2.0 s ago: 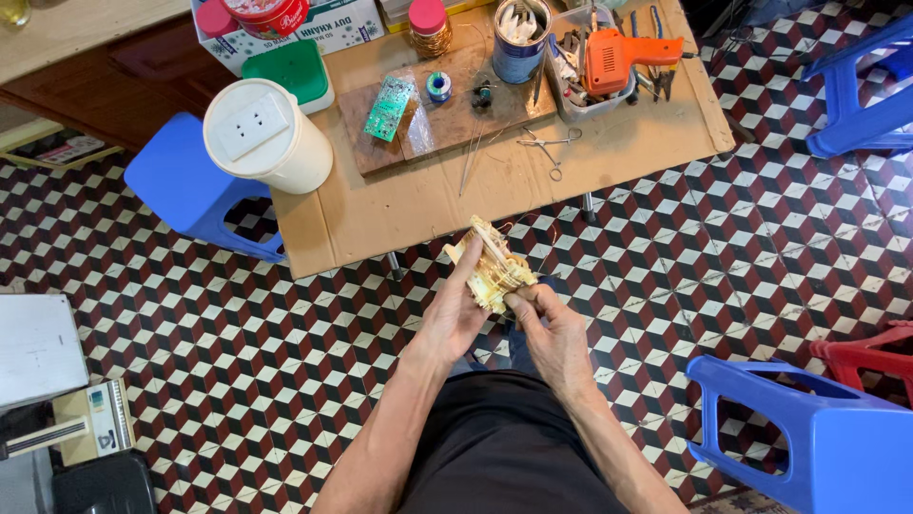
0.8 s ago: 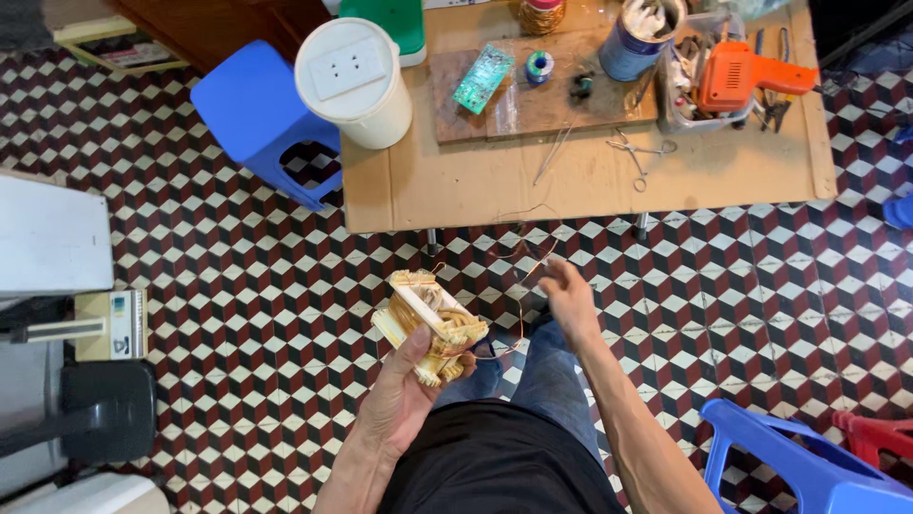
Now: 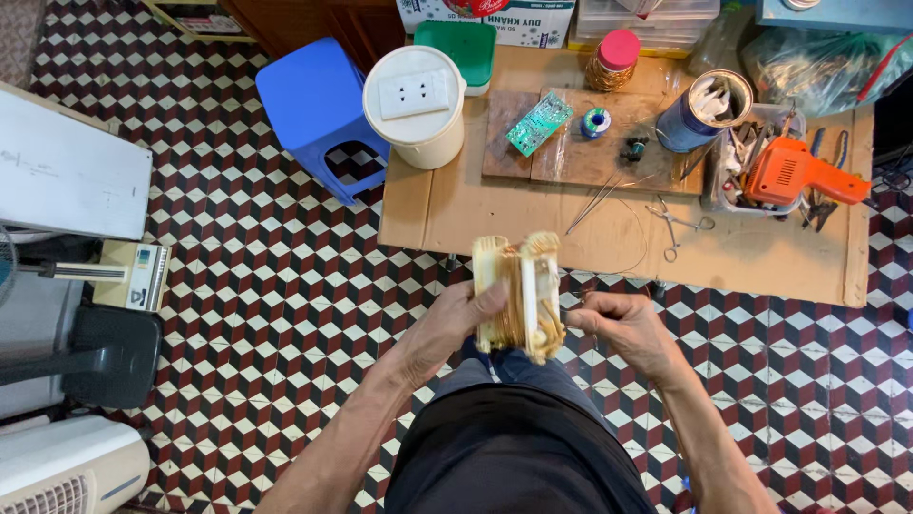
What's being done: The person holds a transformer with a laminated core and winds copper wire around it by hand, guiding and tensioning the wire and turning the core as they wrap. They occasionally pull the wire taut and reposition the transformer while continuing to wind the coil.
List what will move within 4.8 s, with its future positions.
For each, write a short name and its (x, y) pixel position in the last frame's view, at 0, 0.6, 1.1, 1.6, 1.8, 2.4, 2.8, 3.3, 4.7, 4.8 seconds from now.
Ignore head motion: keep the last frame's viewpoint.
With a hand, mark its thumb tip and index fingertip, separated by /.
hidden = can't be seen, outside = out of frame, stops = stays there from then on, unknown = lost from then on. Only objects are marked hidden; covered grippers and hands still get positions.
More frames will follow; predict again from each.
cream transformer bobbin with copper windings: (518, 296) (561, 316) (535, 275) (517, 276) (522, 264) (532, 269) (526, 279) (521, 296) (532, 278) (528, 283)
long loose copper wire: (613, 264) (695, 281) (686, 267) (682, 270) (690, 285) (667, 280) (659, 272) (683, 254) (594, 289) (606, 286)
left hand: (499, 289)/(532, 294) (538, 368)/(562, 285) (519, 321)/(541, 265) (502, 309)/(527, 255) (500, 287)/(530, 257) (513, 300)/(533, 260) (513, 314)/(536, 261) (501, 324)/(530, 269) (519, 314)/(515, 280) (517, 314)/(514, 286)
right hand: (572, 312)/(578, 334) (580, 263)/(594, 301) (566, 245)/(571, 273) (544, 266)/(564, 268) (547, 280)/(575, 276) (557, 287)/(569, 298) (558, 281)/(567, 302) (585, 251)/(586, 258) (536, 309)/(539, 320) (533, 312)/(538, 315)

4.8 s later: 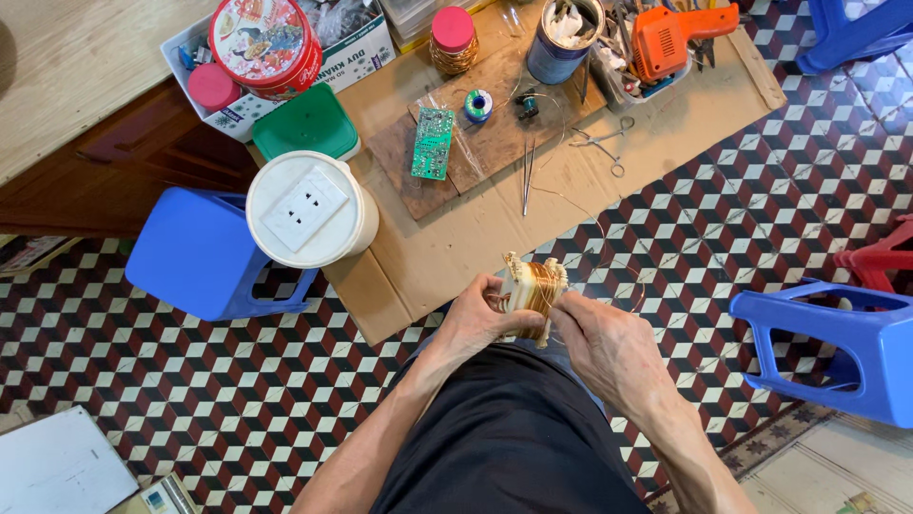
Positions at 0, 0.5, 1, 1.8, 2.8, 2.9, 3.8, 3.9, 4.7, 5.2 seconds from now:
cream transformer bobbin with copper windings: (532, 293) (513, 278) (460, 266) (449, 263) (454, 248) (454, 248) (454, 248) (454, 248) (454, 248) hidden
long loose copper wire: (599, 250) (567, 285) (583, 283) (569, 269) (615, 253) (611, 254) (613, 271) (622, 267) (672, 290) (743, 284)
left hand: (539, 321)/(511, 290) (510, 265)/(517, 279) (446, 247)/(458, 266) (431, 253)/(424, 273) (549, 256)/(558, 260) (541, 260)/(553, 263) (576, 257)/(571, 274) (570, 250)/(562, 275) (601, 318)/(602, 303) (675, 253)/(655, 251)
right hand: (557, 317)/(561, 314) (529, 334)/(532, 334) (522, 307)/(529, 310) (518, 289)/(520, 293) (572, 289)/(551, 289) (580, 279)/(565, 277) (618, 286)/(608, 277) (617, 278)/(604, 272) (705, 314)/(705, 303) (807, 279)/(816, 274)

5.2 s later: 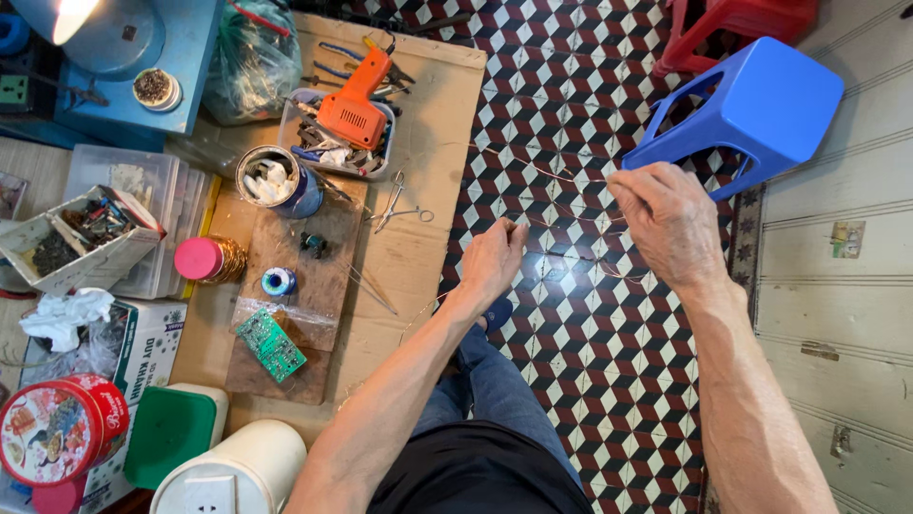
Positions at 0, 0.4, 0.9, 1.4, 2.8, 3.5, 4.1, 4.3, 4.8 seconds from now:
long loose copper wire: (585, 214) (641, 148) (607, 44) (574, 92) outside outside outside outside outside
left hand: (527, 225)/(517, 232) (549, 236)/(537, 214) (603, 137)/(599, 115) (581, 134)/(572, 107) (526, 145)/(528, 170) (471, 149)/(456, 155) (502, 151)/(470, 108) (533, 22)/outside outside
right hand: (609, 190)/(611, 179) (643, 56)/(646, 43) (566, 93)/(551, 44) (671, 74)/(675, 52) outside outside outside outside outside

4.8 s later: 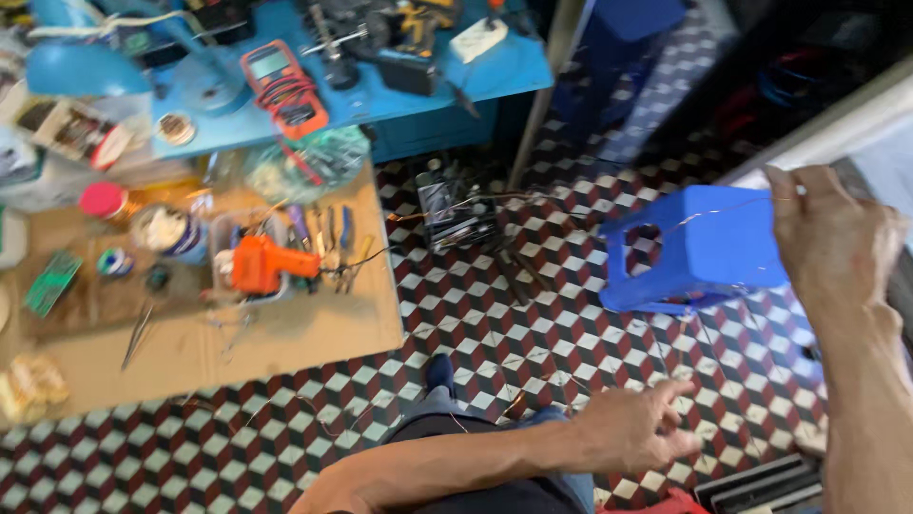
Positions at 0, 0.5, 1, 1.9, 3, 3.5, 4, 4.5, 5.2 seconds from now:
long loose copper wire: (671, 228) (656, 236) (615, 191) (605, 194) (602, 219) (602, 230) (531, 283) (496, 213) (496, 213)
left hand: (702, 444)/(690, 377) (720, 297)/(703, 278) (641, 278)/(624, 274) (635, 266)/(623, 277) (645, 266)/(637, 280) (633, 300)/(624, 298) (521, 358)/(515, 352) outside (184, 459)/(184, 456)
right hand: (775, 188)/(790, 195) (625, 158)/(628, 170) (547, 77)/(549, 125) (565, 174)/(578, 191) (558, 181)/(542, 160) (537, 308)/(531, 308) (526, 279)/(522, 276) unknown

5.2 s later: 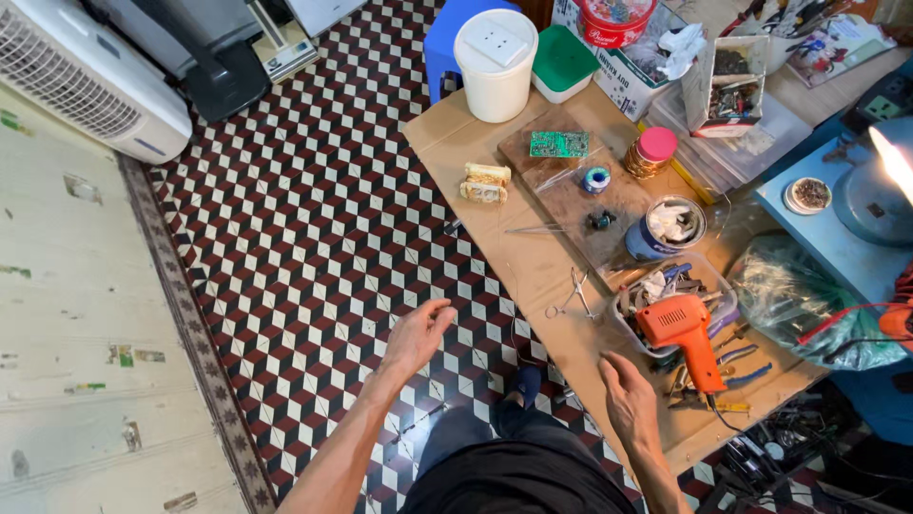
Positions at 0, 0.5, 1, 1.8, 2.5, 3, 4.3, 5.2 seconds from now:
cream transformer bobbin with copper windings: (485, 183) (486, 189) (482, 210) (482, 197) (528, 184) (527, 182) (553, 228) (548, 240)
long loose copper wire: outside outside (501, 293) (462, 284) (482, 279) (481, 288) (514, 315) (491, 295)
left hand: (454, 312)/(448, 301) (492, 200)/(489, 174) (486, 241)/(502, 225) (458, 232)/(484, 210) (497, 215)/(545, 189) (498, 224)/(546, 195) (554, 242)/(577, 250) (585, 239)/(562, 261)
right hand: (604, 360)/(604, 352) (503, 222)/(517, 234) (513, 236)/(510, 244) (484, 227)/(483, 231) (483, 208)/(490, 210) (481, 217)/(490, 219) (519, 236)/(520, 235) (487, 236)/(486, 232)

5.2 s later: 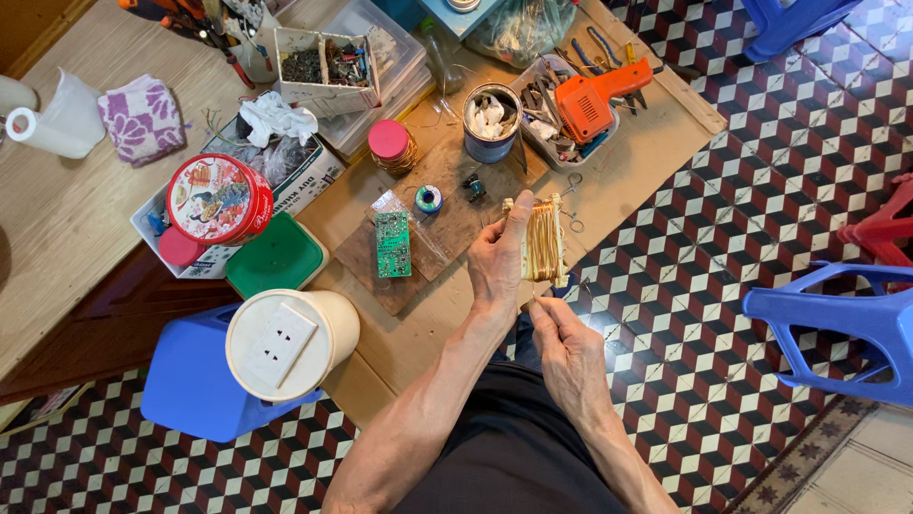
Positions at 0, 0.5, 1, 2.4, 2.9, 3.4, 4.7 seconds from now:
cream transformer bobbin with copper windings: (541, 240) (534, 242) (518, 286) (539, 240) (540, 248) (538, 260) (547, 245)
long loose copper wire: (535, 296) (538, 289) (578, 266) (635, 259) (519, 300) (587, 277) (655, 287)
left hand: (522, 202)/(529, 225) (507, 200)/(528, 220) (490, 244)/(519, 262) (525, 214)/(517, 222) (513, 204)/(522, 243) (504, 214)/(509, 269) (535, 217)/(526, 227)
right hand: (537, 309)/(524, 311) (539, 301)/(524, 305) (562, 272)/(556, 272) (538, 283)/(543, 295) (518, 315)/(519, 321) (531, 300)/(525, 299) (556, 280)/(554, 284)

